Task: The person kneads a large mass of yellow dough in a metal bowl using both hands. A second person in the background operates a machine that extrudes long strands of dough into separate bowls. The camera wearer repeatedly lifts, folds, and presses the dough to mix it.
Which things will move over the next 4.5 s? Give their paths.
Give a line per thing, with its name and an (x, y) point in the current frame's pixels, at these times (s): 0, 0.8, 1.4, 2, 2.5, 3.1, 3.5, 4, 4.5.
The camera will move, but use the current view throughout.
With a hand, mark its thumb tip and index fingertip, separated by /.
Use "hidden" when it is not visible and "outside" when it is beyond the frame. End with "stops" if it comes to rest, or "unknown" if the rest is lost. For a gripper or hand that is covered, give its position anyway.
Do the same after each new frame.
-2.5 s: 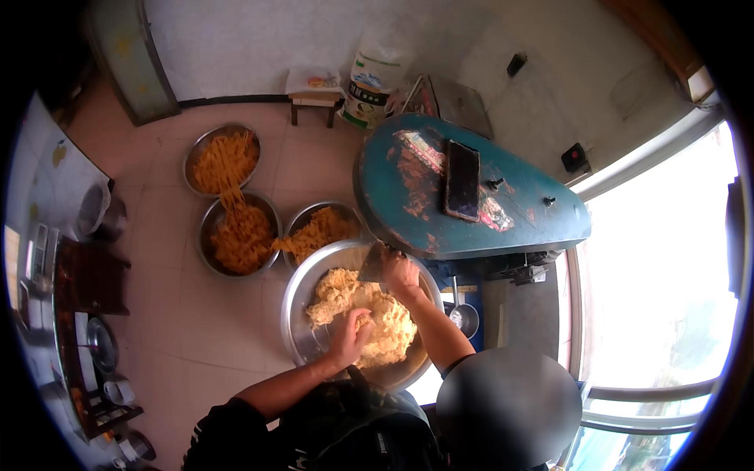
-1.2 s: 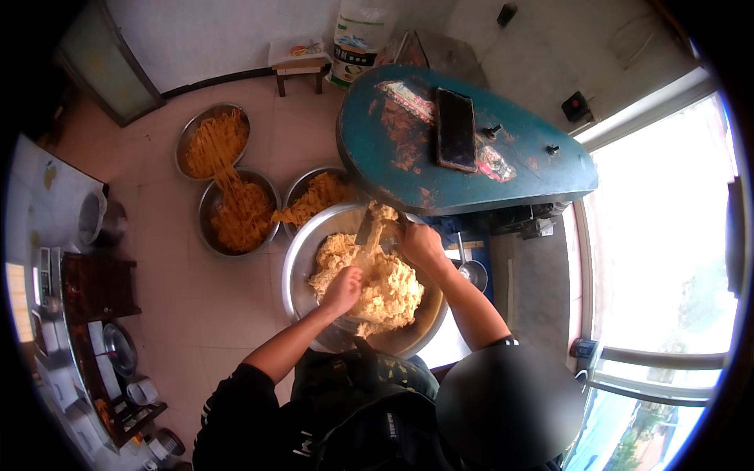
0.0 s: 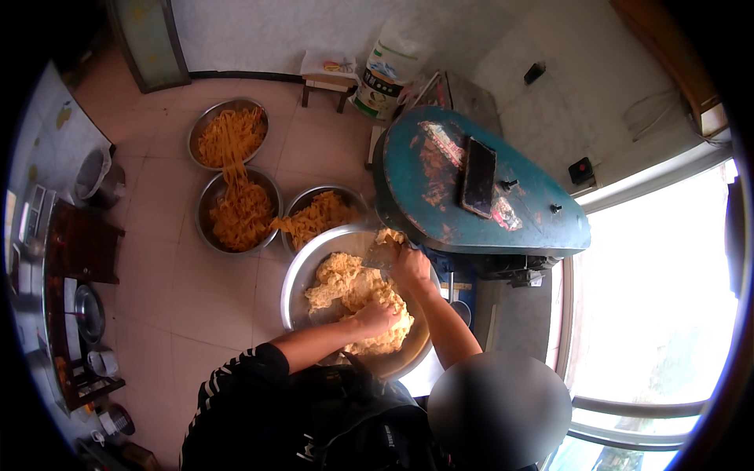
left hand: (386, 325)/(395, 315) (327, 315)/(335, 307) (317, 323)/(314, 316) (319, 320)/(316, 317) (319, 318)/(316, 315) (324, 323)/(318, 314) (322, 324)/(319, 314) (381, 277)/(386, 259) (365, 328)/(366, 300)
right hand: (392, 249)/(404, 256) (393, 254)/(402, 258) (394, 248)/(402, 253) (400, 245)/(407, 250) (395, 249)/(403, 253) (392, 248)/(404, 254) (388, 245)/(397, 250) (394, 249)/(398, 254) (413, 297)/(415, 300)

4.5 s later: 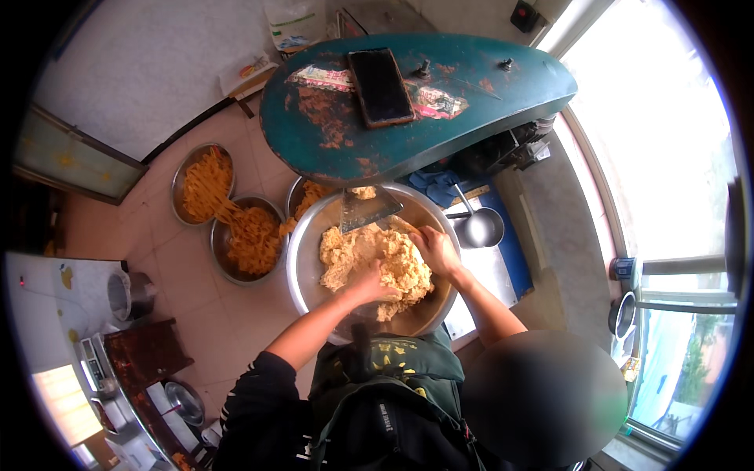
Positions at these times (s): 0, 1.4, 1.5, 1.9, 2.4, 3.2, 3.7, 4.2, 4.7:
mass of yellow dough: (379, 264) (381, 261) (383, 259) (384, 253) (386, 258) (370, 264) (367, 265) (360, 266) (371, 266)
left hand: (390, 285)/(378, 258) (387, 296)/(394, 283) (391, 296)/(394, 285) (395, 289)/(395, 283) (374, 297)/(375, 293) (376, 298)/(383, 279) (376, 293)/(384, 278) (369, 288)/(379, 271) (363, 280)/(362, 247)
right hand: (413, 236)/(419, 236) (375, 205)/(386, 205) (383, 207)/(387, 203) (385, 189)/(394, 191) (391, 192)/(397, 191) (375, 197)/(384, 193) (371, 196)/(378, 190) (377, 202)/(371, 189) (363, 198)/(374, 199)

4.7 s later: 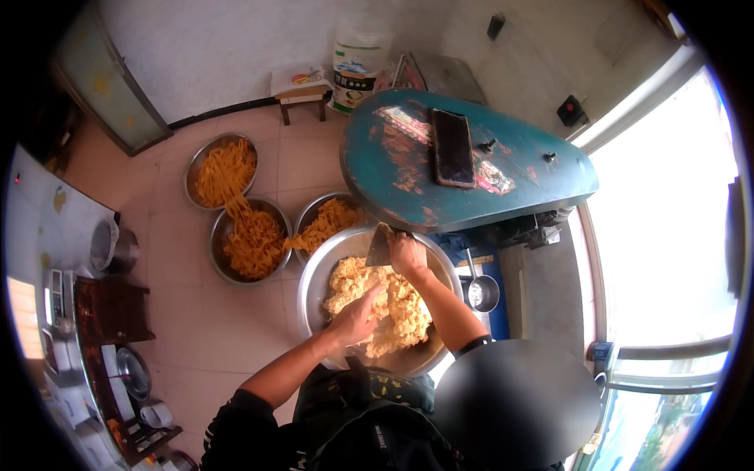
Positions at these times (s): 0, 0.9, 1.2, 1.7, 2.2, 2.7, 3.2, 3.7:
metal cleaver: (379, 246) (400, 248) (392, 248) stops
left hand: (373, 315)/(382, 284) (391, 254)/(392, 230) (387, 251)/(383, 247) (385, 266)/(389, 256) (357, 339)/(364, 326) (352, 340)/(370, 329) (364, 338)/(374, 340) (372, 330)/(377, 318)
right hand: (388, 239)/(396, 242) (412, 259)/(418, 262) (409, 260)/(416, 265) (403, 246)/(410, 249) (399, 249)/(407, 254) (401, 247)/(410, 251) (398, 248)/(407, 254) (401, 242)/(408, 239)

